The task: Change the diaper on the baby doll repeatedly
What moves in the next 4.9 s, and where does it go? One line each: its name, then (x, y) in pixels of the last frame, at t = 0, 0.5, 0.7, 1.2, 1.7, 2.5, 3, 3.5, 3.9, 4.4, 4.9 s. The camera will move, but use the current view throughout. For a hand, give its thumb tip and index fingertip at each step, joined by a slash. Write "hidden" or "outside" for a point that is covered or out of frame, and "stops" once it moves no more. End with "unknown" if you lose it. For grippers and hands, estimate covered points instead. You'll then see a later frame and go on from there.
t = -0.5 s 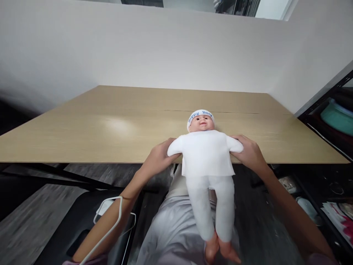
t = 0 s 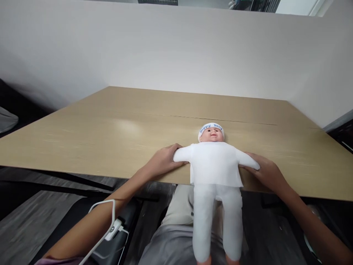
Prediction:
baby doll in white outfit: (216, 175) (209, 141) (208, 130) (208, 123) (208, 122) stops
white diaper with orange print: (229, 210) (229, 210) (229, 210) (229, 210) (229, 210) (229, 210) (226, 212) (223, 218) (224, 258) (210, 235) (215, 227)
left hand: (187, 161)/(183, 152) (186, 134)/(180, 129) (187, 125)/(181, 118) (183, 120)/(180, 114) (183, 120)/(180, 114) (231, 241)/(213, 225) (217, 214)/(215, 200) (233, 209)/(224, 201) outside/(217, 237) (208, 236)/(202, 216) (208, 233)/(202, 219)
right hand: (244, 163)/(241, 156) (232, 137)/(232, 131) (231, 131)/(230, 123) (228, 123)/(229, 119) (228, 123)/(229, 119) (237, 183)/(240, 188) (241, 207)/(244, 205) (231, 213)/(235, 208) outside (220, 233)/(230, 219) (196, 198)/(196, 176)

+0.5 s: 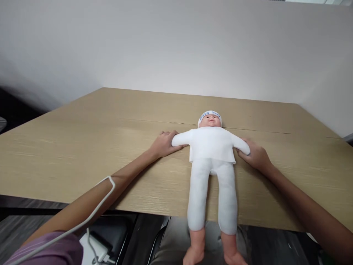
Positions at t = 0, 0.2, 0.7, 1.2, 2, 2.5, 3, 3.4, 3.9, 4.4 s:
baby doll in white outfit: (212, 153) (210, 139) (211, 132) stops
white diaper with orange print: (238, 248) (238, 248) (238, 248) (238, 248) (238, 248) (232, 241) (230, 254) outside outside outside
left hand: (186, 146)/(178, 138) (187, 134)/(179, 126) (182, 128)/(179, 121) (182, 128)/(179, 121) outside (222, 245)/(219, 225) (242, 245)/(230, 227) outside outside/(204, 263) outside/(204, 264)
right hand: (239, 149)/(238, 141) (237, 141)/(235, 131) (233, 131)/(234, 126) (233, 131)/(235, 127) (250, 220)/(255, 228) (251, 237)/(254, 232) (241, 253)/(244, 239) outside outside (197, 237)/(197, 206)

